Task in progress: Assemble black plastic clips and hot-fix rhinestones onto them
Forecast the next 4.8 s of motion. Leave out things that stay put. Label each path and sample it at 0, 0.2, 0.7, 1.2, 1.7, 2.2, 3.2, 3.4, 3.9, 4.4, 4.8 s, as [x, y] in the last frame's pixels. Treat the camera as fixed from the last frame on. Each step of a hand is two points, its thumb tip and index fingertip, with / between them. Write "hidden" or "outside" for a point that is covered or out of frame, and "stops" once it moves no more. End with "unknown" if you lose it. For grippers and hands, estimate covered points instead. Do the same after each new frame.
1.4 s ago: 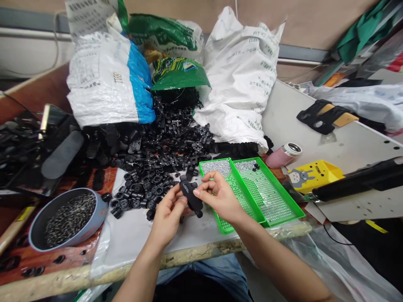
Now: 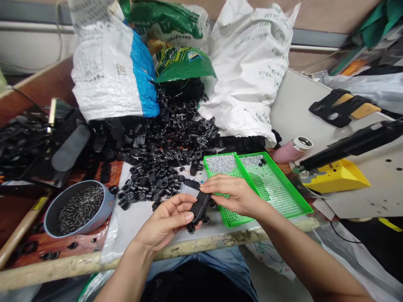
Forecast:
black plastic clip with axles: [200, 209] [199, 213] [210, 229] [208, 210] [212, 207] [212, 207] [212, 213] [213, 210] stops
black electric screwdriver: [349, 146] [349, 146] [349, 146] [310, 155] [280, 182] [280, 183] [246, 191] [283, 192] [279, 198] [269, 199] [263, 201]
left hand: [195, 216]/[196, 202] [195, 221]/[197, 204] [202, 239]/[211, 210] [215, 219]/[209, 199] [220, 216]/[213, 198] [219, 216]/[213, 199] [219, 219]/[216, 209] [218, 214]/[215, 202] [217, 213]/[210, 193] stops
right hand: [210, 197]/[198, 194] [211, 203]/[199, 196] [218, 211]/[207, 205] [271, 162]/[279, 153] [249, 177]/[256, 176] [247, 178]/[254, 178] [210, 195]/[217, 190] [233, 190]/[239, 183] [244, 193]/[250, 192] [229, 198]/[234, 193] [224, 202]/[230, 207]

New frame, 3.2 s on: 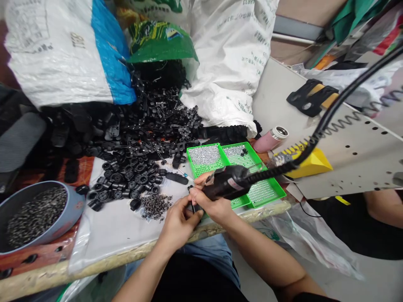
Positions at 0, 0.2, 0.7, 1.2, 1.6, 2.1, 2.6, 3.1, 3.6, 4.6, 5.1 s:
black plastic clip with axles: [195, 207] [196, 204] [196, 204] [196, 204] [196, 204] [197, 210] [197, 212] stops
black electric screwdriver: [225, 185] [259, 183] [256, 189] [246, 191] [240, 193] [262, 186] [272, 187] [235, 177] [244, 176] [263, 184] [274, 184]
left hand: [201, 212]/[199, 203] [200, 208]/[197, 196] [199, 207]/[193, 187] [200, 209]/[193, 188] [201, 208]/[193, 188] [205, 209]/[194, 196] [205, 210]/[201, 197] [204, 211]/[202, 199] [203, 211]/[201, 199] [205, 206]/[206, 197] [201, 209]/[200, 199]
right hand: [189, 190]/[197, 185] [212, 184]/[219, 176] [224, 186]/[230, 184] [209, 193]/[214, 187] [203, 197]/[209, 202] [228, 184]/[233, 180] [227, 184]/[234, 178] [200, 180]/[208, 176] [205, 179]/[213, 172] [229, 181]/[236, 178] [229, 180]/[236, 176]

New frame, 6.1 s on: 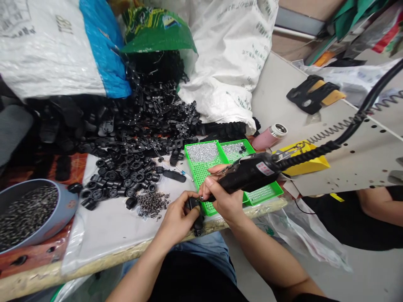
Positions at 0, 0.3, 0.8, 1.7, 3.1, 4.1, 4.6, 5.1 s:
black plastic clip with axles: [195, 213] [195, 213] [195, 214] [190, 223] [196, 219] [191, 220] [195, 220] [194, 218]
black electric screwdriver: [246, 174] [236, 175] [231, 175] [287, 152] [244, 189] [274, 185] [271, 181] [249, 187]
left hand: [197, 208]/[199, 198] [197, 209]/[198, 199] [197, 208]/[198, 199] [190, 214]/[191, 199] [203, 211]/[196, 199] [193, 211]/[191, 196] [199, 212]/[193, 197] [200, 212]/[193, 198]
right hand: [206, 178]/[212, 172] [201, 177]/[207, 172] [197, 179]/[204, 177] [246, 152]/[252, 149] [268, 202]/[203, 189] [319, 209]/[221, 182] [310, 197]/[220, 181] [287, 196]/[200, 182]

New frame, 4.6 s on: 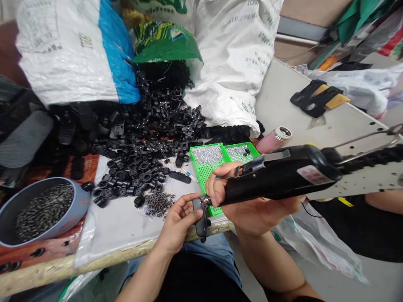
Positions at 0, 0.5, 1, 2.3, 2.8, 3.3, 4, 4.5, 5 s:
black plastic clip with axles: [201, 218] [200, 216] [199, 214] [200, 211] [193, 215] [171, 201] [153, 189] [157, 187] [176, 192]
black electric screwdriver: [274, 176] [253, 181] [237, 171] [248, 180] [297, 154] [309, 134] [309, 134] [309, 134] hidden
small black plastic wheel: hidden hidden hidden hidden hidden hidden [159, 180] [180, 199] [184, 203]
left hand: [205, 211]/[199, 197] [206, 210]/[199, 197] [205, 207]/[198, 195] [206, 206]/[193, 190] [192, 206]/[192, 189] [175, 206]/[165, 182] [162, 197]/[142, 174] [161, 194]/[145, 174] [179, 198]/[172, 188]
right hand: [311, 191]/[226, 178] [289, 190]/[208, 179] [264, 177]/[203, 167] [202, 185]/[207, 177] [257, 151]/[261, 150] [194, 177]/[191, 176] [163, 187]/[158, 176] [177, 201]/[175, 197] unknown

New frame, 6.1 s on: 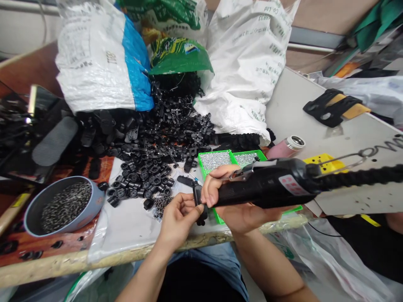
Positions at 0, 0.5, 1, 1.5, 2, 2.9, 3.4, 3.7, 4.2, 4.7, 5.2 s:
black plastic clip with axles: [199, 201] [199, 200] [178, 192] [179, 191] [183, 191] [186, 191] [197, 202] [202, 205] [202, 204] stops
black electric screwdriver: [264, 185] [271, 193] [346, 150] [346, 150] [346, 150] [346, 150] [373, 149] [336, 152] [308, 176] [336, 182] [310, 178]
small black plastic wheel: [192, 207] [192, 207] [192, 207] [188, 190] [191, 192] [194, 194] [197, 202] [201, 202] stops
left hand: [207, 208]/[197, 201] [203, 206]/[197, 201] [180, 195]/[174, 186] [181, 204]/[169, 183] [189, 205]/[176, 183] [188, 205]/[179, 180] [201, 206]/[197, 195] [204, 205]/[200, 197] [208, 205]/[201, 196] stops
right hand: [306, 207]/[215, 176] [314, 214]/[219, 180] [276, 185]/[322, 168] [191, 199]/[190, 192] [189, 200]/[193, 191] [194, 200]/[195, 193] [304, 161]/[344, 159] [300, 151]/[310, 148] [277, 168]/[281, 169] [278, 170]/[281, 169] [280, 167]/[285, 168]

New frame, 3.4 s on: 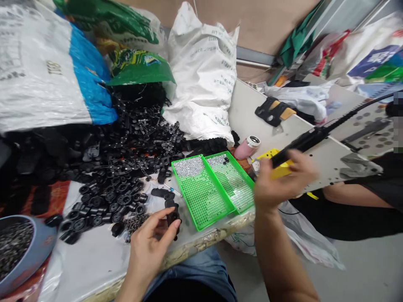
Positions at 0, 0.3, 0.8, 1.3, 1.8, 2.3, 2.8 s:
black plastic clip with axles: [173, 218] [179, 219] [180, 218] [182, 217] [181, 216] [180, 216] [182, 221]
black electric screwdriver: [293, 149] [279, 151] [264, 173] [281, 176] [267, 174] [262, 176] [227, 189]
small black plastic wheel: [172, 218] [178, 216] [179, 215] [182, 216] [181, 214] [180, 214] [182, 217]
left hand: [177, 222]/[172, 210] [181, 219]/[177, 210] [186, 218]/[178, 209] [187, 220]/[182, 210] [187, 218]/[181, 208] [186, 218]/[179, 208] [188, 222]/[184, 210]
right hand: [256, 162]/[281, 157] [255, 152]/[263, 149] [241, 169]/[245, 170] [239, 172]/[242, 171] [243, 169]/[247, 168] [240, 171]/[244, 172] [189, 196]/[194, 187]

